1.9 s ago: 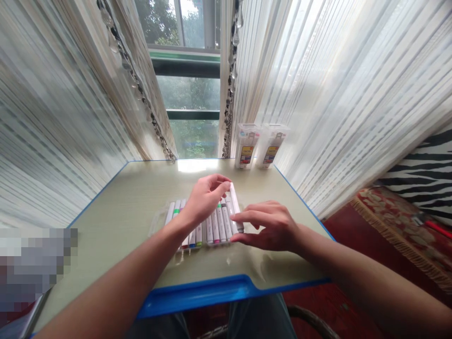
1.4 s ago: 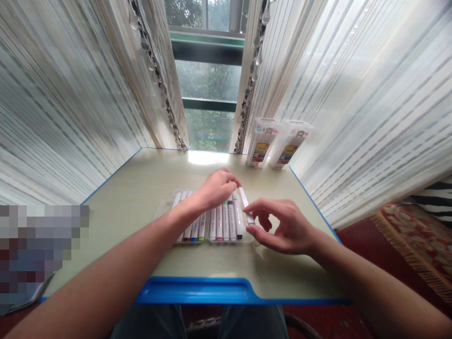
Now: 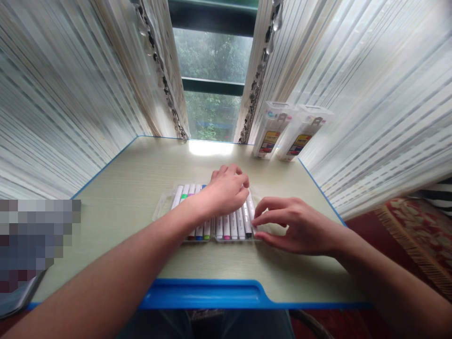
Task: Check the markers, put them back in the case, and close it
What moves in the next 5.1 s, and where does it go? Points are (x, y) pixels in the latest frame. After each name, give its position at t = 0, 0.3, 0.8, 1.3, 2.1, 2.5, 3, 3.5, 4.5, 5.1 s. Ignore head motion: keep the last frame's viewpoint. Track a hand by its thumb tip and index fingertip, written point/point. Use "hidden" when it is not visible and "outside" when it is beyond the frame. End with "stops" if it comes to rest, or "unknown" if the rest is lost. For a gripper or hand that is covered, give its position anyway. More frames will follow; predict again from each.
clear plastic marker case: (212, 218) (212, 218) (212, 218) (212, 220) (212, 223) (213, 223) (213, 224) (214, 223) (217, 232) (218, 234)
white marker with grey cap: (251, 209) (252, 211) (253, 226) stops
left hand: (243, 188)/(248, 189) (245, 189)/(249, 192) (239, 177)/(240, 178) (210, 182)/(208, 187) (213, 186)/(212, 190) (213, 186)/(212, 190) (213, 186)/(211, 190) (214, 186)/(213, 191) (218, 193)/(217, 196) (219, 194)/(218, 196)
right hand: (260, 236)/(254, 233) (260, 239)/(258, 238) (258, 197)/(253, 189) (247, 192)/(240, 190) (252, 188)/(247, 192) (257, 185)/(251, 192) (256, 186)/(250, 196) (254, 189)/(247, 195) (248, 198)/(241, 198) (245, 201)/(236, 199)

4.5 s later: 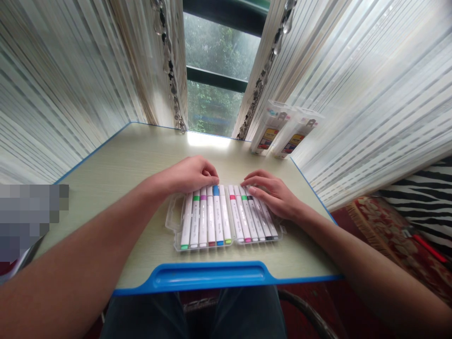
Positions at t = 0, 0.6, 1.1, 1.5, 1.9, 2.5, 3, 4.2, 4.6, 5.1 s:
clear plastic marker case: (228, 216) (230, 217) (231, 218) (232, 219) (234, 219) (234, 221) stops
left hand: (221, 184)/(218, 187) (222, 185)/(219, 187) (223, 184)/(220, 188) (224, 184)/(221, 188) (225, 185)/(221, 189) (217, 187)/(222, 189) (220, 187)/(222, 188) (202, 191)/(218, 188) (201, 191)/(217, 186) (197, 191)/(216, 185)
right hand: (250, 188)/(242, 189) (248, 191)/(237, 190) (244, 193)/(236, 190) (242, 197)/(233, 192) (239, 192)/(231, 188) (228, 193)/(225, 195) (225, 195)/(220, 194) (215, 203)/(208, 195) (212, 202)/(207, 193) (209, 206)/(202, 193)

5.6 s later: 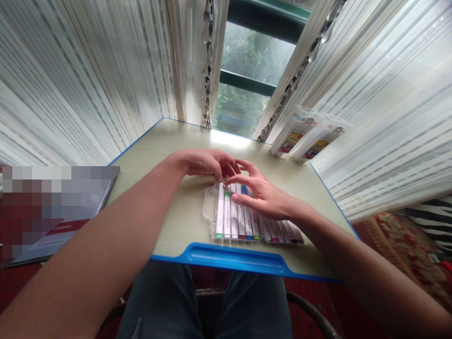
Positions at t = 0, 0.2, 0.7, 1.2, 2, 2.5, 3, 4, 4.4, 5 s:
clear plastic marker case: (257, 217) (258, 216) (258, 217) (255, 213) (252, 213) (258, 208) (268, 196) (279, 190) (271, 184) (262, 178)
left hand: (224, 181)/(242, 179) (224, 182)/(243, 179) (222, 182)/(238, 175) (225, 181)/(240, 173) (243, 173)/(222, 180) (240, 178)/(223, 179) (244, 154)/(238, 158) (257, 170)/(255, 159) (259, 169)/(255, 152) (261, 164)/(254, 147)
right hand: (230, 201)/(223, 188) (228, 202)/(220, 186) (228, 202)/(221, 187) (276, 173)/(270, 169) (294, 249)/(303, 202) (293, 238)/(301, 203) (320, 210)/(311, 191) (297, 206)/(307, 166) (279, 215)/(302, 161) unknown

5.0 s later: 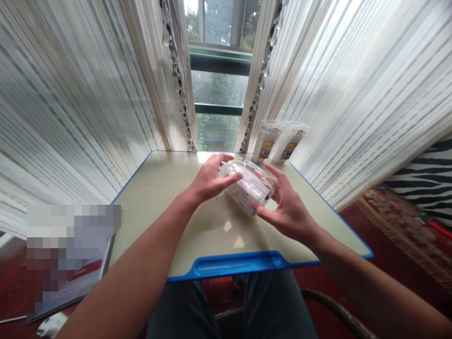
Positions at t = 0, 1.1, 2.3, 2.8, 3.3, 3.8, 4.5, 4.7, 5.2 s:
clear plastic marker case: (247, 186) (258, 184) (258, 185) (259, 184) (258, 185) (258, 186) (256, 189) (254, 189) (258, 191)
left hand: (243, 176)/(235, 162) (246, 183)/(242, 170) (246, 168)/(244, 169) (249, 170)/(247, 167) (251, 172)/(248, 169) (254, 178)/(248, 170) (253, 178)/(246, 172) (252, 177)/(246, 172) (254, 181)/(248, 175)

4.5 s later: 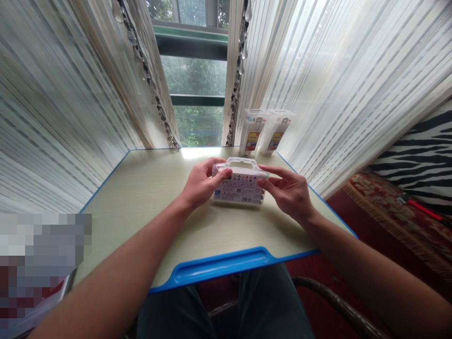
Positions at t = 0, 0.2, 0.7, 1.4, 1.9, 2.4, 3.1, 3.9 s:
clear plastic marker case: (239, 184) (238, 185) (242, 186) (241, 173) (219, 147) (225, 163) (216, 160) (221, 154)
left hand: (234, 173)/(230, 166) (234, 172)/(229, 166) (236, 175)/(231, 170) (231, 172)/(226, 159) (227, 166)/(224, 146) (219, 158)/(220, 160) (195, 145)/(205, 157) (204, 158)/(204, 154)
right hand: (257, 183)/(257, 168) (257, 184)/(257, 170) (257, 181)/(256, 168) (253, 183)/(259, 171) (218, 158)/(222, 150) (241, 153)/(240, 139) (239, 149)/(234, 162) (235, 155)/(237, 156)

